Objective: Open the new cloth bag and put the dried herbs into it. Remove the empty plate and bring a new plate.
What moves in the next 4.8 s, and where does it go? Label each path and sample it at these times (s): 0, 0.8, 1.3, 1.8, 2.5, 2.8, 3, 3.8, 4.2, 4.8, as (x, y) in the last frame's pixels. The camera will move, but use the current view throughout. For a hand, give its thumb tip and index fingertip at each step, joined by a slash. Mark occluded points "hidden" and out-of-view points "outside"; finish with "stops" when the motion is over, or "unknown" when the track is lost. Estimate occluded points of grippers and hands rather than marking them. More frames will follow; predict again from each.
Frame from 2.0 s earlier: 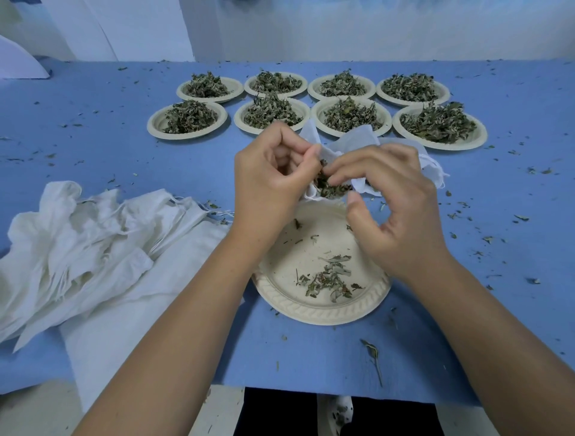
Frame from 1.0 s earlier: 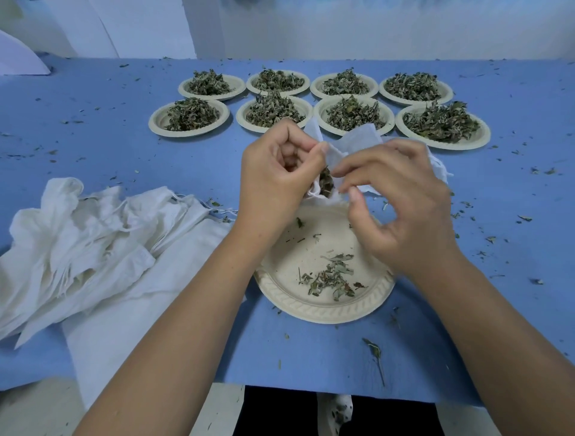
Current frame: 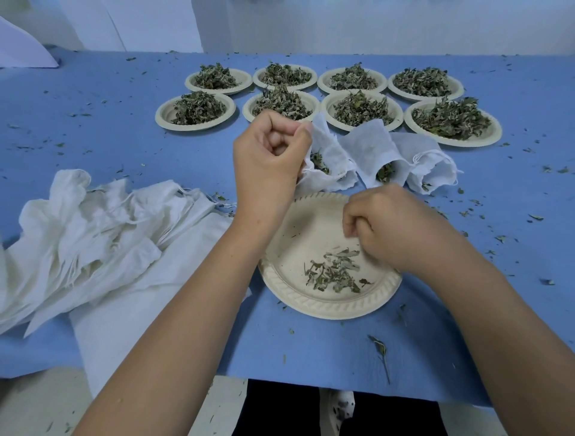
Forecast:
white cloth drawstring bag: (316, 164) (315, 164) (318, 165) (317, 165) (335, 182) (336, 186) (335, 175) (307, 117) (294, 146) (285, 149)
bunch of dried herbs: (334, 272) (334, 272) (299, 282) (305, 277) (342, 179) hidden hidden hidden hidden hidden
left hand: (301, 127)/(300, 140) (302, 126)/(299, 140) (305, 129)/(302, 142) (303, 130)/(302, 142) (339, 150)/(332, 158) (342, 155)/(335, 162) (331, 147)/(323, 155) (276, 106)/(273, 112) (287, 165)/(280, 149) (432, 144)/(437, 128)
right hand: (367, 217)/(346, 237) (332, 254)/(322, 253) (307, 298)/(279, 280) (303, 286)/(297, 283) (341, 190)/(335, 167) (346, 188)/(338, 195) (378, 177)/(349, 179) (302, 156)/(275, 130) (310, 195)/(283, 192) (461, 146)/(452, 133)

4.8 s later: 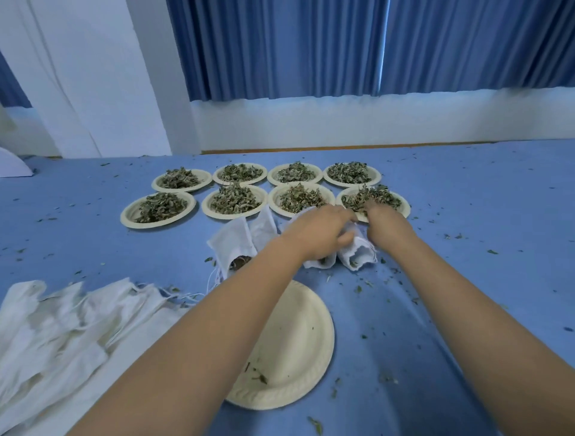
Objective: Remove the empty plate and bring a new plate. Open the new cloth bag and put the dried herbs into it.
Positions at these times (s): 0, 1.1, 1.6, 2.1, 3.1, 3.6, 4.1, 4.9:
paper plate of dried herbs: (373, 203) (303, 257) (275, 315) (267, 330) (266, 339) stops
white cloth drawstring bag: hidden hidden hidden hidden (257, 243) (247, 242) (237, 244) (249, 237)
left hand: (349, 227)/(352, 214) (248, 249)/(246, 243) (216, 299)/(217, 291) (165, 299)/(158, 306) (265, 260)/(270, 256) (242, 246)/(242, 248) (216, 227)/(218, 228) (265, 263)/(264, 260)
right hand: (377, 224)/(369, 214) (304, 321)/(289, 311) (232, 376)/(236, 368) (221, 415)/(232, 380) (274, 230)/(266, 236) (263, 251)/(264, 242) (263, 262)/(259, 251) (260, 255)/(261, 256)

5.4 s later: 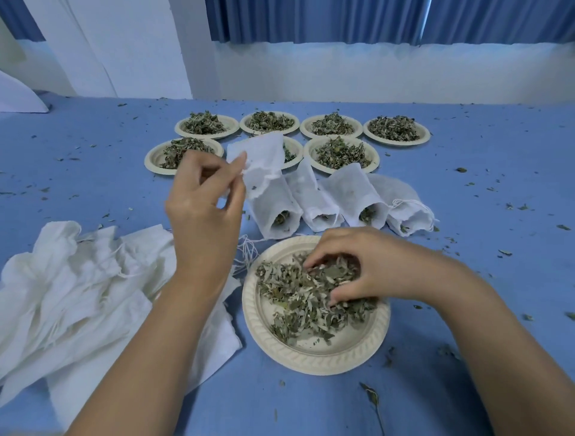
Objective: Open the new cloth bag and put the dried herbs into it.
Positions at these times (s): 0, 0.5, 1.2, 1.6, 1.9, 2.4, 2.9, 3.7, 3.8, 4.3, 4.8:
white cloth drawstring bag: (258, 162) (279, 204) (299, 208) (299, 209) (305, 221) (309, 216) (307, 212) (284, 206) (282, 204) (287, 206) (300, 214)
bunch of dried herbs: (338, 271) (339, 242) (324, 230) (318, 222) (322, 232) (312, 228) (309, 226) hidden hidden hidden hidden
bunch of dried herbs: hidden hidden hidden hidden hidden hidden hidden hidden hidden (307, 285) (328, 234)
left hand: (227, 171)/(236, 153) (287, 215)/(291, 218) (304, 212)/(301, 220) (302, 212)/(297, 220) (312, 219)/(310, 225) (308, 218)/(306, 222) (302, 209)/(299, 216) (264, 183)/(262, 192) (264, 183)/(264, 193) (269, 185)/(267, 197) (292, 201)/(289, 211)
right hand: (320, 301)/(299, 268) (320, 258)/(314, 249) (315, 224)/(313, 215) (309, 230)/(314, 212) (312, 231)/(311, 228) (311, 227)/(315, 220) (314, 224)/(314, 218) (328, 235)/(314, 240) (289, 286)/(271, 267) (292, 300)/(272, 269) (320, 234)/(329, 217)

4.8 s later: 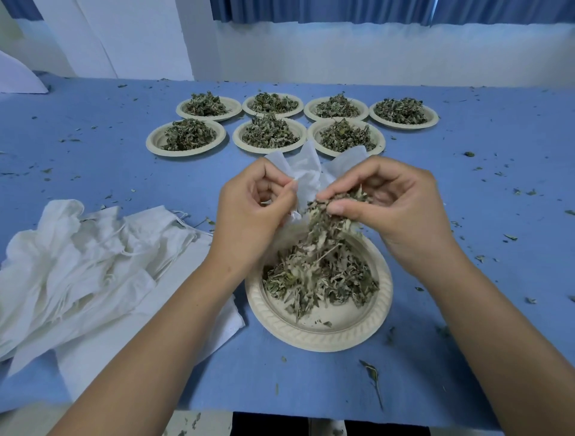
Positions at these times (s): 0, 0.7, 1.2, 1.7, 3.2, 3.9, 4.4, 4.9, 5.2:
white cloth drawstring bag: (303, 193) (300, 196) (309, 207) (306, 195) (295, 193) (307, 198) (305, 201) (313, 211) (306, 207)
bunch of dried herbs: (331, 212) (318, 215) (325, 212) (319, 201) hidden hidden hidden hidden hidden
bunch of dried herbs: hidden hidden hidden hidden hidden (334, 199) (316, 203) (317, 213) (309, 207)
left hand: (295, 181)/(292, 190) (297, 183)/(292, 191) (312, 190)/(307, 197) (301, 186)/(300, 192) (278, 167)/(276, 180) (301, 188)/(299, 194) (299, 183)/(296, 192) (314, 192)/(310, 200) (296, 178)/(293, 188)
right hand: (323, 212)/(332, 195) (303, 234)/(300, 198) (323, 207)/(315, 198) (321, 202)/(317, 184) (325, 293)/(303, 256) (333, 197)/(336, 165) (319, 210)/(312, 189) (321, 207)/(320, 210) (317, 210)/(311, 203)

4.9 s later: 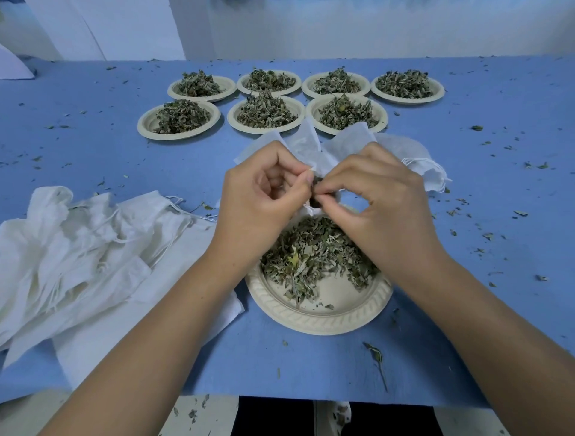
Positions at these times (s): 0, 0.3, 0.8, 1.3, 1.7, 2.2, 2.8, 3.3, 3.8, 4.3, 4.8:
white cloth drawstring bag: (312, 191) (305, 186) (305, 181) (315, 187) (312, 187) (303, 177) (308, 184) (309, 189) (311, 187) (309, 187) (318, 192)
bunch of dried herbs: hidden hidden hidden hidden hidden (309, 273) (330, 184) (317, 189) (315, 194) hidden hidden
left hand: (313, 170)/(308, 178) (293, 155)/(290, 167) (290, 154)/(286, 166) (307, 171)/(307, 179) (304, 167)/(303, 175) (284, 153)/(280, 166) (300, 165)/(297, 176) (305, 168)/(301, 180) (299, 166)/(296, 174) (299, 164)/(296, 174) (306, 166)/(303, 177)
right hand: (321, 187)/(319, 190) (316, 189)/(310, 182) (311, 200)/(309, 184) (290, 218)/(287, 217) (296, 214)/(293, 219) (293, 294)/(278, 276) (324, 184)/(332, 160) (313, 198)/(324, 175) (334, 184)/(312, 186) (303, 204)/(309, 194) (317, 179)/(325, 172)

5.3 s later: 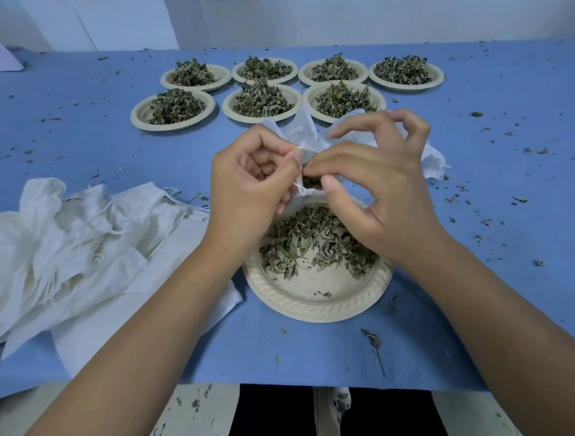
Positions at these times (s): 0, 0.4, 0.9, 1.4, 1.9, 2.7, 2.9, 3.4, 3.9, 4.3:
white cloth drawstring bag: (308, 171) (302, 166) (307, 173) (287, 156) (292, 159) (303, 174) (305, 171) (304, 175) (301, 173) (306, 174)
bunch of dried herbs: hidden hidden hidden (349, 238) (322, 229) (319, 180) (318, 175) (312, 179) (306, 177) (310, 180)
left hand: (298, 149)/(293, 160) (286, 141)/(282, 153) (300, 150)/(297, 161) (260, 133)/(261, 143) (267, 134)/(267, 146) (301, 154)/(296, 162) (297, 152)/(292, 161) (294, 149)/(289, 161) (284, 145)/(282, 156) (295, 152)/(292, 162)
right hand: (321, 168)/(309, 179) (323, 167)/(295, 184) (305, 190)/(309, 203) (338, 236)/(318, 197) (310, 223)/(297, 224) (315, 191)/(302, 167) (316, 182)/(325, 151) (328, 167)/(307, 157) (301, 198)/(311, 164) (311, 173)/(320, 169)

